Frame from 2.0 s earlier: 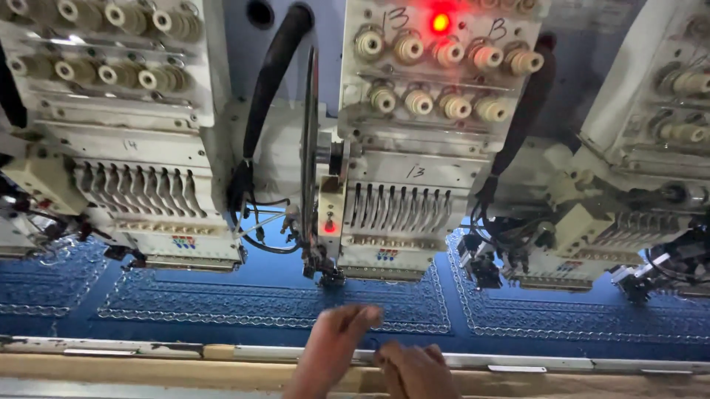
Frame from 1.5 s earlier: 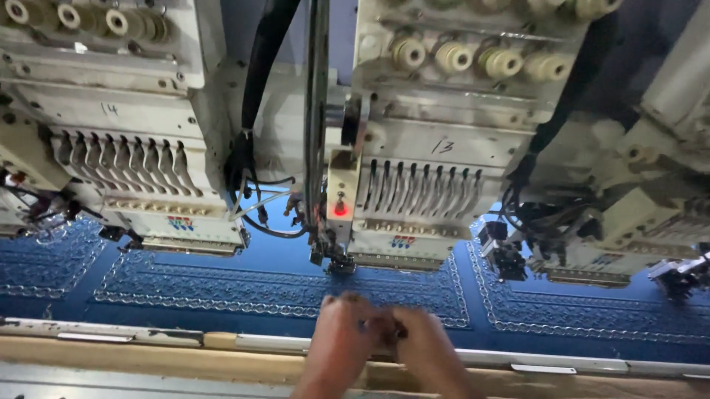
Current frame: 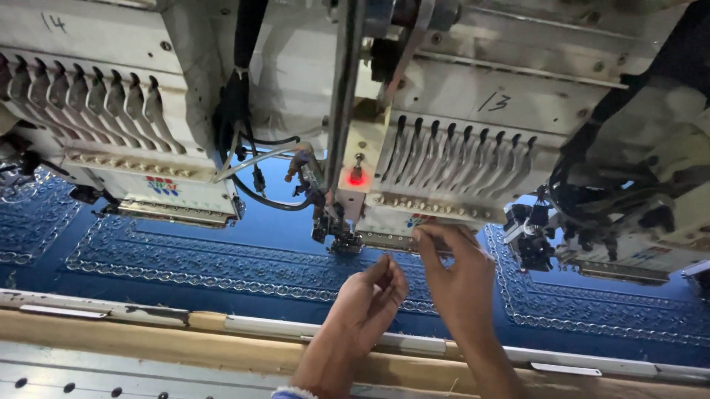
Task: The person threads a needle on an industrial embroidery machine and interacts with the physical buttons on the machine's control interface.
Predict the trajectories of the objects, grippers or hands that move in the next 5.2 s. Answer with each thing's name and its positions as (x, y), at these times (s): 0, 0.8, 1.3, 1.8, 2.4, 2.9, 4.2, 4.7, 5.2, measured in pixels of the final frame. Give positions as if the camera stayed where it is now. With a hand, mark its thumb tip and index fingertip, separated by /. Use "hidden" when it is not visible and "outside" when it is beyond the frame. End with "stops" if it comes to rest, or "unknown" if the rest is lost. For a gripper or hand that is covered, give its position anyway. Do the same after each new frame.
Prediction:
thin embroidery thread: (404, 244) (399, 248) (397, 248) (400, 248) (399, 250) (398, 252) (392, 264) (400, 296) (410, 299)
left hand: (385, 258)/(393, 258) (399, 251)/(399, 250) (398, 248)/(402, 254) (395, 248)/(399, 257) (398, 249)/(401, 258) (397, 248)/(403, 251) (382, 274)/(388, 283) (384, 277)/(391, 305) (378, 342)/(394, 331)
right hand: (417, 238)/(417, 230) (412, 240)/(410, 238) (409, 241)/(411, 235) (409, 243)/(411, 237) (408, 242)/(410, 236) (407, 242)/(410, 236) (427, 266)/(423, 255) (417, 352)/(401, 340) (423, 302)/(412, 296)

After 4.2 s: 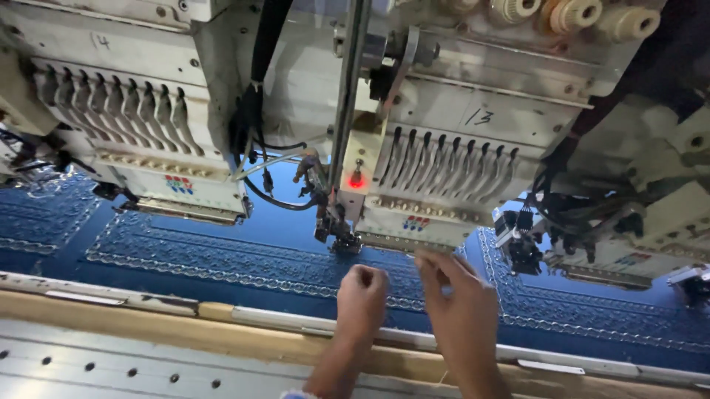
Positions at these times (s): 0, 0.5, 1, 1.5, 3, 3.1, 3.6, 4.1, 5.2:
thin embroidery thread: (388, 264) (394, 293) (403, 296) (397, 289) (397, 307) (397, 302) (388, 310) (379, 293) (390, 293)
left hand: (379, 273)/(383, 282) (380, 275)/(385, 301) (372, 336)/(388, 326) (396, 274)/(399, 291) (376, 348)/(380, 358) (371, 348)/(389, 334) (369, 311)/(384, 324) (381, 298)/(394, 292) (390, 279)/(370, 311)
right hand: (420, 264)/(417, 254) (409, 346)/(394, 334) (415, 298)/(406, 293) (398, 377)/(400, 379) (402, 288)/(400, 288) (402, 297)/(401, 303) (420, 391)/(404, 349) (389, 311)/(371, 316) (394, 303)/(384, 307)

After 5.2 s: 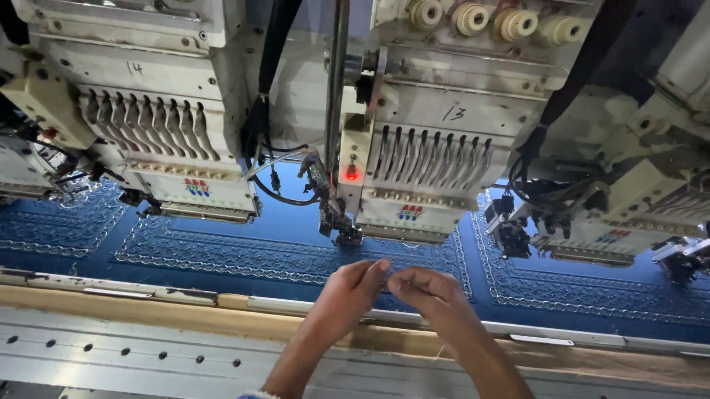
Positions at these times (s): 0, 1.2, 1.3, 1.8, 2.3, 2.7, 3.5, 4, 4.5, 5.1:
thin embroidery thread: (387, 275) (386, 277) (384, 278) (379, 277) (376, 253) (386, 249) (384, 248) stops
left hand: (387, 263)/(370, 292) (382, 269)/(374, 289) (381, 273)/(372, 287) (374, 271)/(370, 286) (358, 266)/(367, 259) (372, 276)/(381, 239) (373, 268)/(372, 247) stops
right hand: (391, 283)/(383, 288) (392, 285)/(385, 282) (388, 284)/(383, 282) (386, 284)/(381, 285) (379, 256)/(378, 258) (388, 252)/(389, 260) (387, 252)/(387, 257) (387, 249)/(387, 250) (390, 249)/(388, 248) (384, 250)/(385, 245)

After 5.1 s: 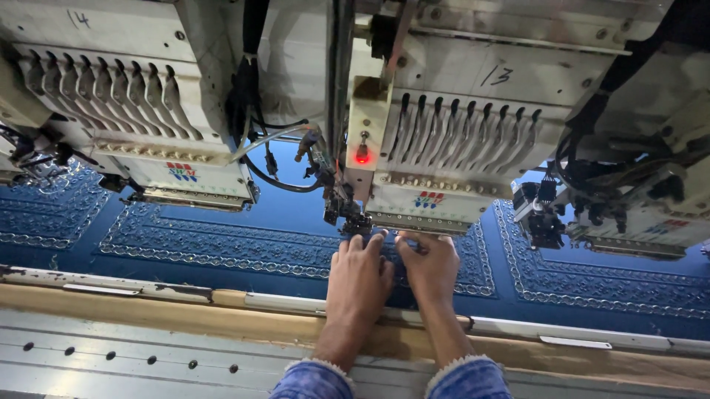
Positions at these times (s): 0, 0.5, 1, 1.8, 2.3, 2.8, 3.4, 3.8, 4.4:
thin embroidery thread: (394, 234) (392, 234) (393, 233) (382, 250) (395, 256) (398, 249) hidden hidden hidden
left hand: (386, 263)/(382, 234) (388, 237)/(392, 237) (389, 237)/(385, 236) (361, 261)/(348, 246) (393, 290)/(398, 324) (396, 285)/(395, 307) outside unknown
right hand: (398, 240)/(399, 234) (406, 251)/(401, 233) (398, 252)/(398, 232) (413, 248)/(395, 248) (409, 224)/(397, 226) (397, 219)/(393, 221) outside/(523, 377) unknown

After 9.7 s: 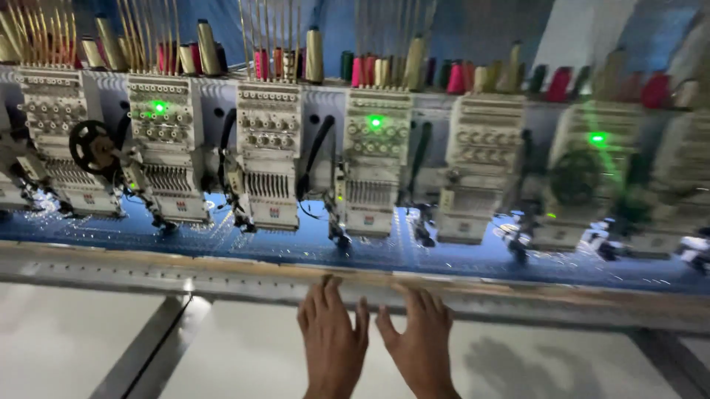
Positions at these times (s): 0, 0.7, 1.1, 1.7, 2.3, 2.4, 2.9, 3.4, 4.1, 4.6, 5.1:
left hand: (362, 301)/(341, 282) (348, 239)/(344, 228) (351, 239)/(348, 231) (351, 241)/(347, 233) (353, 246)/(350, 237) (354, 252)/(351, 239) (365, 280)/(358, 270) (363, 282)/(357, 272) (364, 277)/(356, 268) (367, 280)/(362, 274) (367, 285)/(361, 272)
right hand: (383, 312)/(393, 286) (369, 238)/(369, 228) (362, 227)/(364, 223) (360, 228)/(360, 223) (363, 227)/(362, 223) (365, 226)/(362, 222) (370, 282)/(368, 263) (366, 271)/(366, 264) (366, 270)/(365, 263) (370, 270)/(371, 267) (365, 254)/(365, 254)

